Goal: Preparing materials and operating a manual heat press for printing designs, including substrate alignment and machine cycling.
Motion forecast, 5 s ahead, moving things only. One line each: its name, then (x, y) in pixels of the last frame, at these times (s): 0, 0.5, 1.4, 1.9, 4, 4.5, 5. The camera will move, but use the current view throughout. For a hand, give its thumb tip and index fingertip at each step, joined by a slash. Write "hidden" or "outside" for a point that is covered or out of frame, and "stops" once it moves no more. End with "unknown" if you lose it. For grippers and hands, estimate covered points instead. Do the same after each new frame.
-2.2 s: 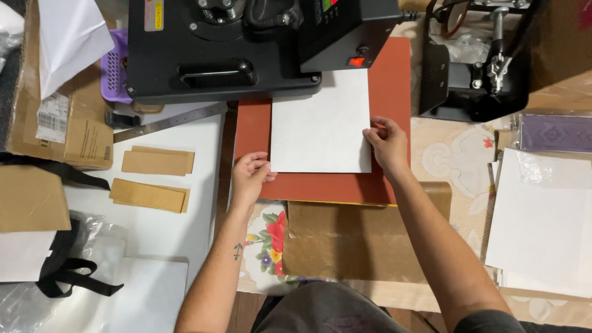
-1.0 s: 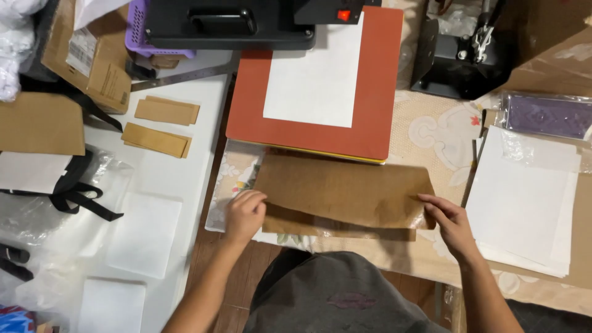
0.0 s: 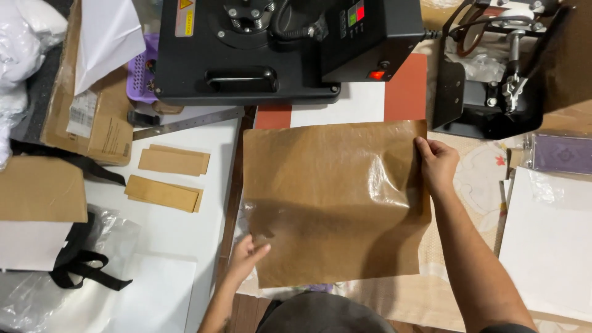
brown Teflon sheet: (335, 202) (331, 151) (336, 138) (333, 143) hidden hidden hidden
black heat press swing head with lever: (248, 32) (248, 32) (248, 32) (250, 24) (351, 111) (350, 111) (348, 116)
left hand: (268, 245)/(267, 238) (238, 185)/(235, 180) (255, 190)/(246, 185) (226, 199)/(224, 190) (268, 83)/(253, 49) (267, 83)/(250, 50) (264, 87)/(250, 53)
right hand: (419, 138)/(416, 145) (421, 78)/(420, 83) (437, 77)/(452, 67) (208, 92)/(210, 54) unknown

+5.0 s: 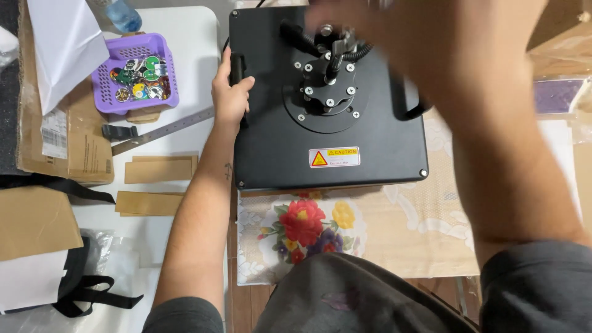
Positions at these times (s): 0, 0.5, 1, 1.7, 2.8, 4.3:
black heat press swing head with lever: (328, 98) (329, 94) (345, 77) stops
left hand: (249, 80)/(227, 47) (256, 84)/(234, 54) (245, 189)/(234, 179) outside outside outside

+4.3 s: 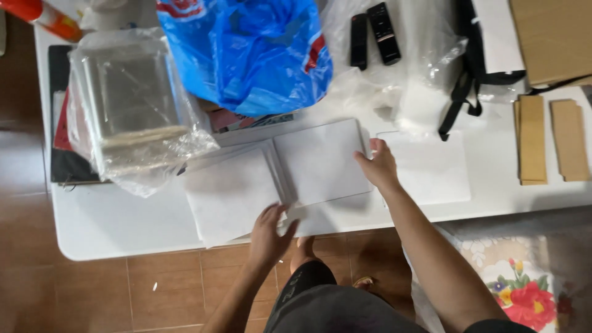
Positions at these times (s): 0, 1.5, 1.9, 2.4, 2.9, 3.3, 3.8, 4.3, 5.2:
white rectangular pad: (324, 162) (241, 199) (234, 193) stops
white rectangular pad: (427, 167) (427, 167) (427, 167) (414, 169) (417, 171) (409, 181) (374, 178) (269, 197) (256, 196)
left hand: (295, 219)/(288, 208) (211, 214)/(205, 216) (226, 202)/(205, 190) (373, 164)/(365, 167) (380, 160)/(366, 164) (370, 172)/(360, 171) (322, 175)/(320, 174) (226, 206)/(224, 202) (362, 210)/(369, 195)
right hand: (355, 152)/(371, 141) (272, 187)/(277, 188) (324, 173)/(332, 156) (451, 174)/(472, 172) (455, 167)/(458, 171) (449, 182)/(451, 181) (422, 180)/(419, 179) (316, 182)/(316, 180) (391, 212)/(390, 205)

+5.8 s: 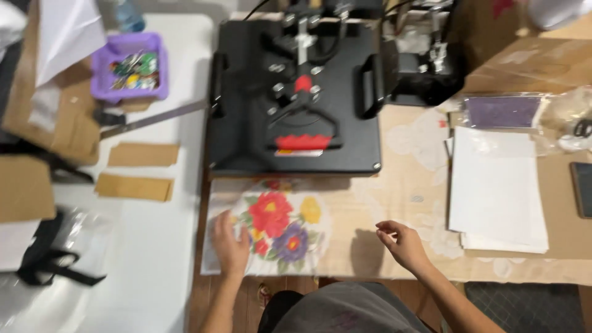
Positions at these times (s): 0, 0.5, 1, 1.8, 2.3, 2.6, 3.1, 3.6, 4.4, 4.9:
left hand: (241, 227)/(229, 214) (214, 201)/(194, 200) (218, 202)/(204, 196) (480, 178)/(449, 178) (518, 173)/(483, 178) (513, 180)/(483, 179) (437, 197)/(428, 196) (410, 200)/(409, 197) (558, 162)/(544, 155) (501, 155)/(495, 154)
right hand: (377, 231)/(376, 227) (380, 184)/(394, 167) (409, 179)/(421, 169) (519, 185)/(535, 181) (528, 183)/(536, 184) (521, 183)/(530, 181) outside outside outside outside

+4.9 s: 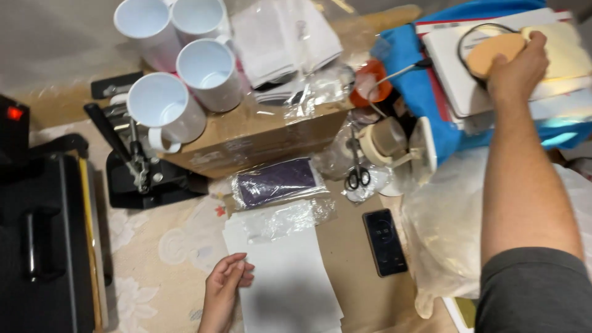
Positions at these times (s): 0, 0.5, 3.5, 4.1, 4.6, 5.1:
clear bag of white fabric blanks: (285, 42) (288, 37) hidden hidden (554, 69) (554, 69)
left hand: (241, 264)/(245, 256) (296, 168)/(285, 139) (226, 269)/(218, 256) (237, 265)/(232, 254) (236, 288)/(232, 276) (221, 327)/(216, 316)
right hand: (500, 58)/(529, 37) outside/(331, 3) unknown

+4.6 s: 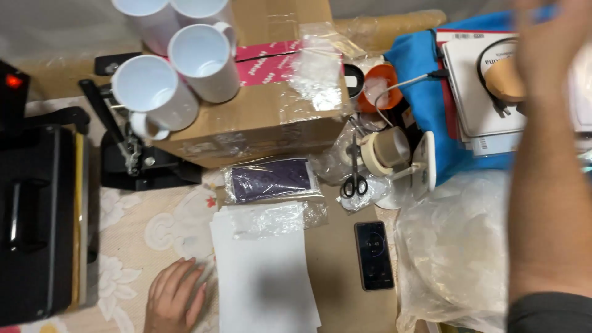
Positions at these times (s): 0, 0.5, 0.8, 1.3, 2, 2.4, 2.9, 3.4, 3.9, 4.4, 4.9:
bunch of small clear plastic wrappers: (316, 69) (310, 71) (308, 71) (316, 78) (307, 74) (304, 72) (401, 64) (375, 82) (370, 86) (364, 92) hidden
left hand: (203, 284)/(200, 271) (180, 321)/(177, 310) (250, 259)/(242, 233) (331, 103)/(313, 59) (327, 105)/(305, 63) (329, 107)/(299, 48) (329, 96)/(291, 44) (324, 93)/(289, 40) (330, 96)/(297, 42) (323, 117)/(313, 78) outside
right hand: (500, 5)/(505, 14) (312, 53)/(332, 40) (305, 38)/(329, 41) (320, 67)/(341, 57) (308, 74)/(326, 70) (303, 83)/(317, 77) (401, 71)/(412, 57) (396, 68)/(387, 58) (375, 82)/(372, 84) (395, 65)/(409, 49) (401, 170)/(398, 160)

